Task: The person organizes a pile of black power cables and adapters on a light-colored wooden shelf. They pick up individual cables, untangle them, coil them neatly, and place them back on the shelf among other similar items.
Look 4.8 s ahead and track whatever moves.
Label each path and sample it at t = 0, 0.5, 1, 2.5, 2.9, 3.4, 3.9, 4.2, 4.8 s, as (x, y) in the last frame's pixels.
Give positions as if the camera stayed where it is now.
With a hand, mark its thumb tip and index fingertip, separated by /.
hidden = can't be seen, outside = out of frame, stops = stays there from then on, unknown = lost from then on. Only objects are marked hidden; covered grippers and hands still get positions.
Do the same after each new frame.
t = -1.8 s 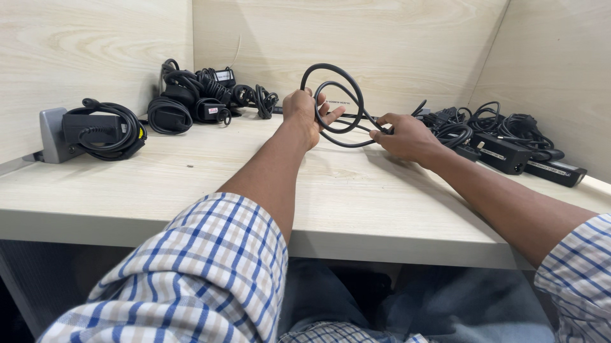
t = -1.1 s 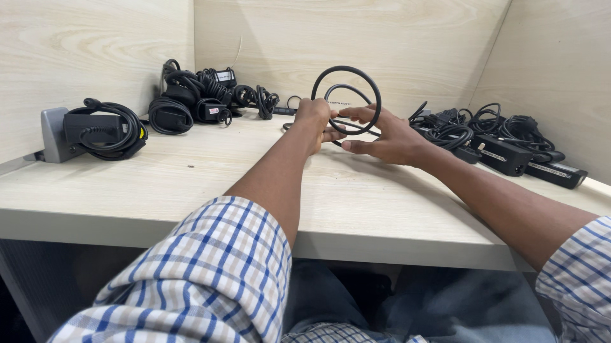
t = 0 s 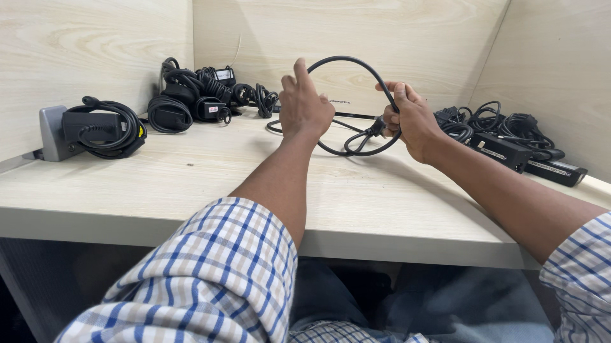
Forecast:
black power cable with three-pin plug: (346, 116) (337, 125) (323, 123) (323, 127) (339, 120) stops
left hand: (322, 98)/(299, 61) (319, 80)/(321, 81) (281, 96)/(286, 99) (315, 91)/(306, 102) (363, 121)/(340, 111) (342, 130)/(331, 122) (361, 123)/(350, 125) (369, 134)/(350, 137) (375, 147)/(354, 149)
right hand: (398, 81)/(376, 90) (351, 138)/(366, 96) (363, 103)/(364, 116) (381, 94)/(369, 110) (405, 102)/(396, 109) (414, 109)/(400, 114) (410, 117)/(403, 121) (400, 109)/(392, 118) (381, 100)/(367, 119)

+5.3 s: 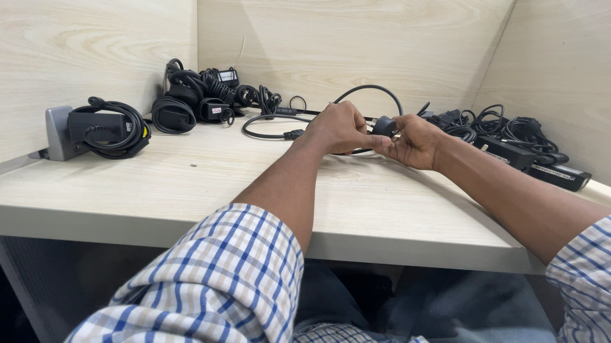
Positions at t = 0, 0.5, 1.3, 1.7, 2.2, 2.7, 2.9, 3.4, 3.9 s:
black power cable with three-pin plug: (346, 121) (343, 119) (336, 122) (333, 121) (332, 122) (326, 126) (325, 128) stops
left hand: (385, 151)/(358, 148) (351, 152)/(352, 146) (364, 94)/(370, 122) (382, 127)/(362, 123) (375, 106)/(373, 114) (369, 107)/(375, 132) (366, 120)/(375, 138) (371, 125)/(381, 136) (378, 133)/(380, 142)
right hand: (395, 123)/(381, 133) (394, 98)/(386, 124) (365, 117)/(387, 110) (372, 130)/(373, 96) (379, 114)/(382, 78) (375, 102)/(364, 107) (367, 111)/(363, 117) (373, 102)/(366, 111) (389, 111)/(383, 111)

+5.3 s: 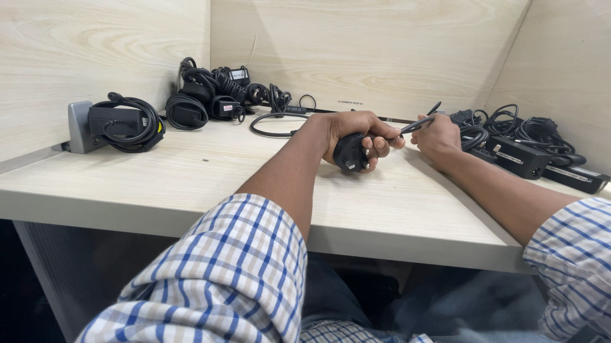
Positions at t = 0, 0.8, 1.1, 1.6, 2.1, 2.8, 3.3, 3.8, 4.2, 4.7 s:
black power cable with three-pin plug: (353, 133) (368, 126) (377, 125) (370, 131) (363, 129) (365, 140) (369, 138) (369, 137) (325, 114) (298, 114)
left hand: (395, 134)/(400, 146) (393, 85)/(394, 113) (386, 74)/(388, 102) (352, 63)/(366, 87) (340, 53)/(365, 62) (373, 81)/(359, 79) (378, 107)/(359, 115) (378, 147)/(348, 130) (353, 87)/(328, 114) (331, 76)/(334, 119)
right hand: (420, 119)/(418, 127) (429, 97)/(418, 116) (426, 97)/(427, 113) (386, 134)/(386, 121) (371, 151)/(361, 134) (381, 157)/(360, 147) (393, 147)/(363, 128) (388, 131)/(377, 121) (372, 146)/(365, 137) (339, 173)/(317, 156)

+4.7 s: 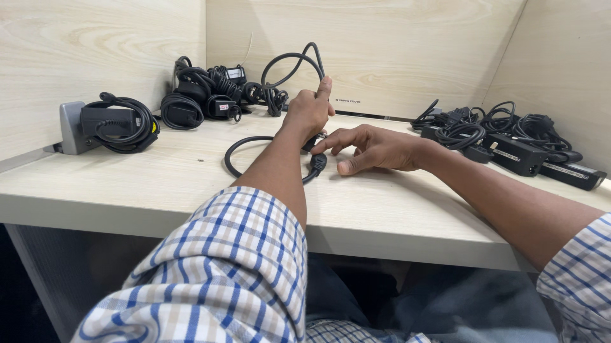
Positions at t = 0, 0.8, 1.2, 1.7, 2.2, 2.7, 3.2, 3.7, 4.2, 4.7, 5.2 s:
black power cable with three-pin plug: (294, 112) (324, 104) (347, 116) (361, 115) (380, 125) (404, 125) (373, 130) (374, 133) (372, 123) stops
left hand: (327, 74)/(330, 117) (333, 70)/(338, 115) (309, 70)/(343, 85) (306, 69)/(328, 88) (353, 81)/(355, 103) (348, 58)/(361, 85) (339, 67)/(340, 65) (351, 80)/(347, 92) (353, 91)/(343, 120) (335, 73)/(344, 100) (328, 67)/(346, 93)
right hand: (336, 172)/(314, 154) (377, 146)/(376, 142) (415, 127)/(402, 115) (353, 134)/(366, 141) (354, 140)/(365, 90) (383, 104)/(383, 123) (336, 152)/(347, 149) (343, 145)/(345, 144) (353, 133)/(368, 122) (355, 118)/(352, 117) (358, 119)/(358, 119)

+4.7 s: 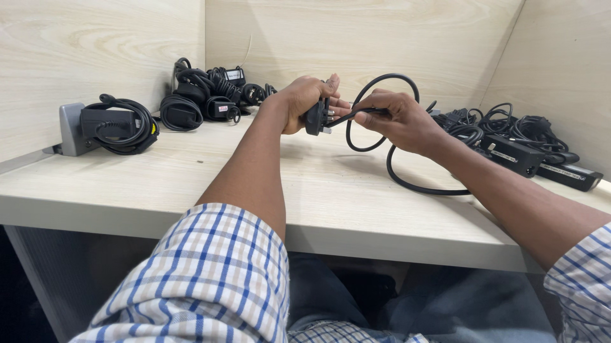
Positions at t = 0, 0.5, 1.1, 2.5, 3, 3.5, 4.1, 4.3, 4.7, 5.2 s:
black power cable with three-pin plug: (372, 122) (371, 122) (371, 127) (355, 122) (340, 121) (349, 123) (342, 130) (340, 128) (349, 126) (344, 119)
left hand: (335, 73)/(344, 101) (327, 68)/(346, 94) (334, 91)/(344, 110) (322, 86)/(327, 106) (332, 97)/(332, 118) (335, 96)/(331, 118) (344, 103)/(340, 124) (330, 95)/(330, 115) (331, 79)/(332, 98) (315, 74)/(324, 91)
right hand: (355, 119)/(352, 118) (358, 120)/(358, 120) (353, 128)/(350, 126) (371, 129)/(362, 140) (342, 130)/(341, 112) (402, 138)/(388, 150) (344, 152)/(341, 147) (378, 154)/(351, 153) (410, 120)/(391, 122) (410, 150)/(383, 152)

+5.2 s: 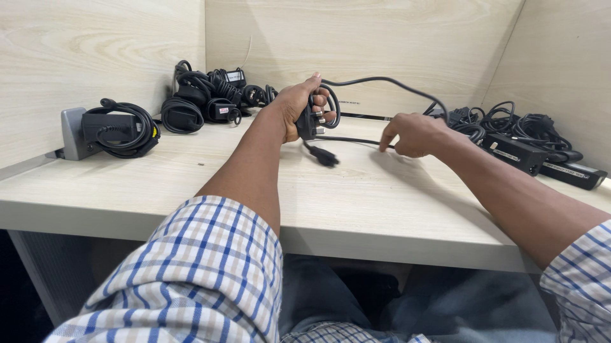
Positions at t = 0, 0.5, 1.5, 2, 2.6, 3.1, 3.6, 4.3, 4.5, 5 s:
black power cable with three-pin plug: (346, 118) (349, 127) (370, 115) (377, 118) (333, 113) (326, 108) (352, 115) (333, 115) (324, 123) (321, 124)
left hand: (316, 74)/(324, 91) (326, 87)/(334, 108) (345, 77)/(354, 99) (347, 85)/(352, 109) (288, 89)/(297, 101) (290, 79)/(307, 95) (330, 86)/(340, 106) (278, 93)/(291, 110) (271, 98)/(281, 112) (270, 82)/(288, 101)
right hand: (412, 149)/(385, 151) (338, 155)/(347, 154) (383, 107)/(366, 111) (385, 97)/(365, 111) (360, 144)/(334, 126) (364, 112)/(344, 133) (338, 120)/(335, 101) (384, 75)/(377, 85) (366, 99)/(365, 111) (346, 122)/(341, 135)

